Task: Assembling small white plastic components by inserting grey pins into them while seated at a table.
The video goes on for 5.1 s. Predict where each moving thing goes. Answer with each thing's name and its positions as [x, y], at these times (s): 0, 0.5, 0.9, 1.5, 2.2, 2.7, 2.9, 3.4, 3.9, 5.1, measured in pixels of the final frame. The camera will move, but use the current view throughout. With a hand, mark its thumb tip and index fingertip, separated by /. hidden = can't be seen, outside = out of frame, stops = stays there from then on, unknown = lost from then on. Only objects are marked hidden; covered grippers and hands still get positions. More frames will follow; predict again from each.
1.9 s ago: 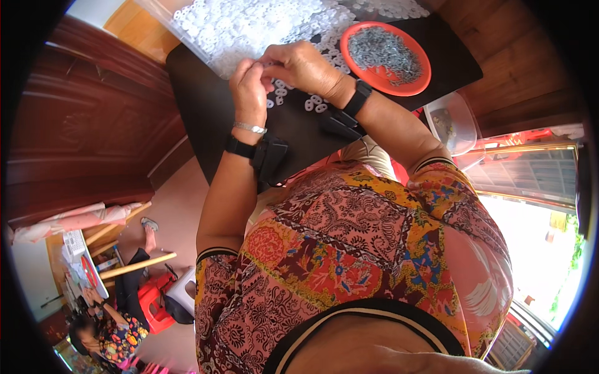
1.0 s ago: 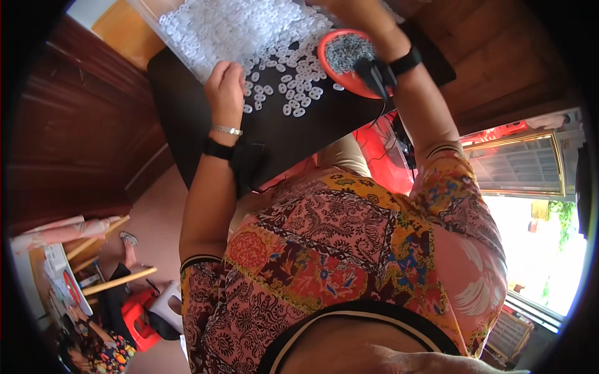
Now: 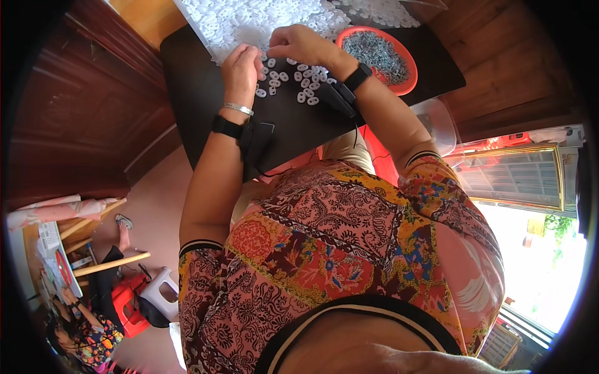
left hand: [255, 46]/[262, 55] [267, 49]/[274, 60] [267, 51]/[273, 60] [267, 53]/[271, 62] [267, 54]/[271, 63] stops
right hand: [272, 56]/[276, 50] [270, 49]/[271, 46] [279, 48]/[277, 44] [372, 63]/[366, 58] [370, 66]/[367, 61] [380, 47]/[381, 45] [381, 51]/[382, 48] [384, 51]/[390, 55] [389, 58]/[393, 57] [382, 54]/[387, 58]

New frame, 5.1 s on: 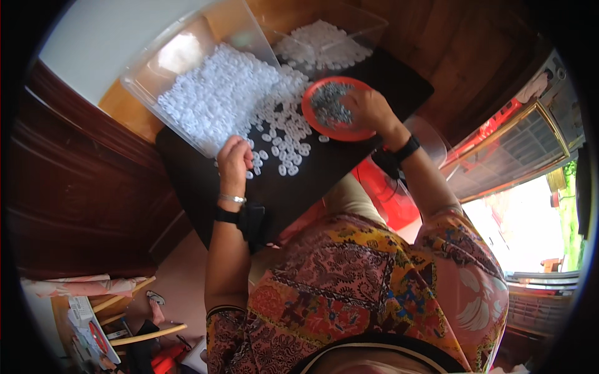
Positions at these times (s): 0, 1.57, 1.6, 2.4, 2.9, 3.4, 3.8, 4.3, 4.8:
right hand: [343, 102]/[349, 103] [233, 128]/[239, 134] [232, 128]/[239, 134] [235, 128]/[240, 128] [237, 127]/[240, 126] [238, 128]/[242, 128] stops

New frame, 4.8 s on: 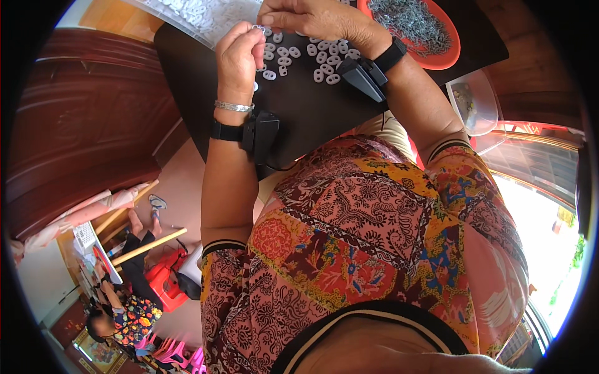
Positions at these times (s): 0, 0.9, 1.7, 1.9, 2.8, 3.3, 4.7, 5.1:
white oval plastic piece: [258, 28] [245, 27] [238, 26] [237, 26] [235, 28] [250, 28] stops
white oval plastic piece: hidden hidden hidden hidden [249, 26] [252, 14] [250, 24] [249, 24]
left hand: [257, 29]/[263, 43] [245, 28]/[254, 37] [237, 28]/[246, 35] [237, 28]/[245, 36] [230, 31]/[244, 34] [246, 30]/[257, 35] stops
right hand: [264, 18]/[266, 20] [264, 11]/[272, 16] [273, 39]/[278, 30] [269, 38]/[271, 29] [251, 19]/[248, 20] [257, 9]/[255, 10] [255, 21]/[247, 20] [257, 32]/[247, 19]

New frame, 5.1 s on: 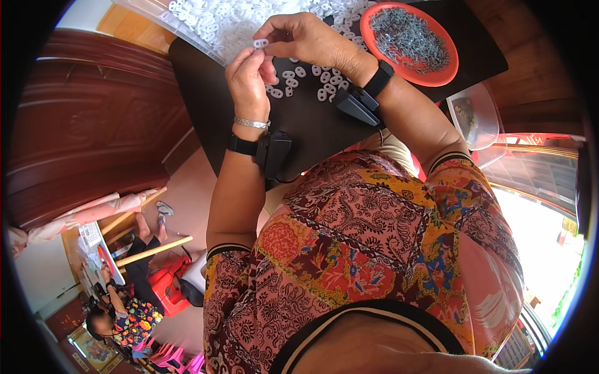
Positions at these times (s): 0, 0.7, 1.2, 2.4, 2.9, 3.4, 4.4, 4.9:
white oval plastic piece: [260, 47] [261, 46] [262, 39] [262, 52] [261, 53] [259, 43] [254, 48] [249, 56]
white oval plastic piece: [260, 43] [261, 44] [262, 36] [262, 50] [261, 52] [259, 41] [254, 47] [249, 54]
left hand: [259, 50]/[270, 55] [251, 45]/[265, 49] [250, 42]/[262, 45] [252, 48]/[267, 54] [253, 49]/[265, 56] [247, 41]/[261, 47] [236, 50]/[253, 50] [229, 61]/[247, 52]
right hand: [268, 51]/[259, 38] [267, 56]/[258, 41] [264, 51]/[258, 34] [263, 59]/[256, 49] [265, 60]/[259, 52] [257, 54]/[251, 36] [255, 65]/[252, 43] [252, 72]/[247, 48]

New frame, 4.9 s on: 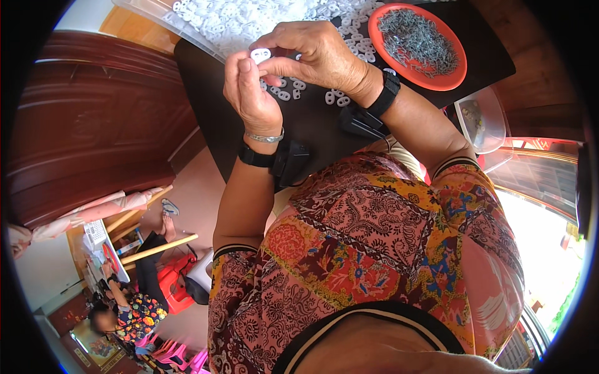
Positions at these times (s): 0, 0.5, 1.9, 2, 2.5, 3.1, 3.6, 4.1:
left hand: [242, 60]/[257, 52] [248, 54]/[263, 59] [254, 41]/[263, 49] [255, 38]/[265, 47] [266, 36]/[274, 43] [278, 39]/[291, 47] [279, 42]/[286, 49] [284, 45]/[289, 52]
right hand: [263, 71]/[258, 48] [263, 65]/[255, 51] [305, 15]/[309, 12] [307, 32]/[309, 25] [311, 27]/[309, 23] [289, 40]/[282, 35] [290, 49]/[287, 40] [386, 38]/[381, 30]

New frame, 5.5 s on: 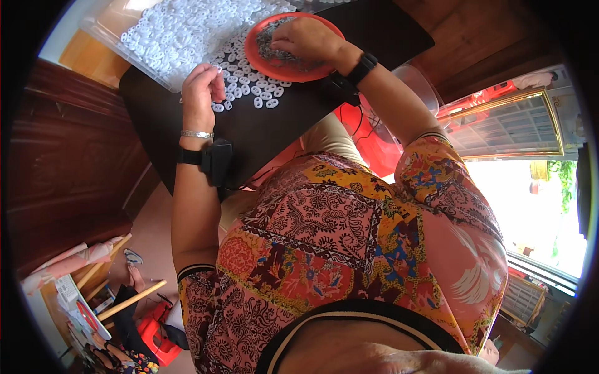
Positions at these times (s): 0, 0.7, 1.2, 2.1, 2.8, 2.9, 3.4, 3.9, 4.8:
white oval plastic piece: [218, 69] [221, 69] [219, 64] [213, 127] [217, 128] [217, 128] [206, 125] [186, 139] [204, 131]
small grey pin: hidden hidden [243, 59] [212, 122] [211, 126] [211, 127] [205, 119] [181, 139] [201, 126]
left hand: [213, 67]/[219, 74] [216, 67]/[222, 74] [213, 63]/[223, 71] [210, 126]/[217, 132] [212, 130]/[219, 136] [213, 130]/[219, 137] [204, 125]/[213, 130] [180, 141]/[190, 139] [199, 133]/[209, 132]
right hand: [276, 47]/[277, 44] [276, 35]/[268, 39] [250, 50]/[244, 65] [212, 112]/[217, 117] [211, 121]/[216, 123] [211, 122]/[216, 124] [216, 87]/[221, 92] [241, 74]/[240, 69] [217, 95]/[218, 92]

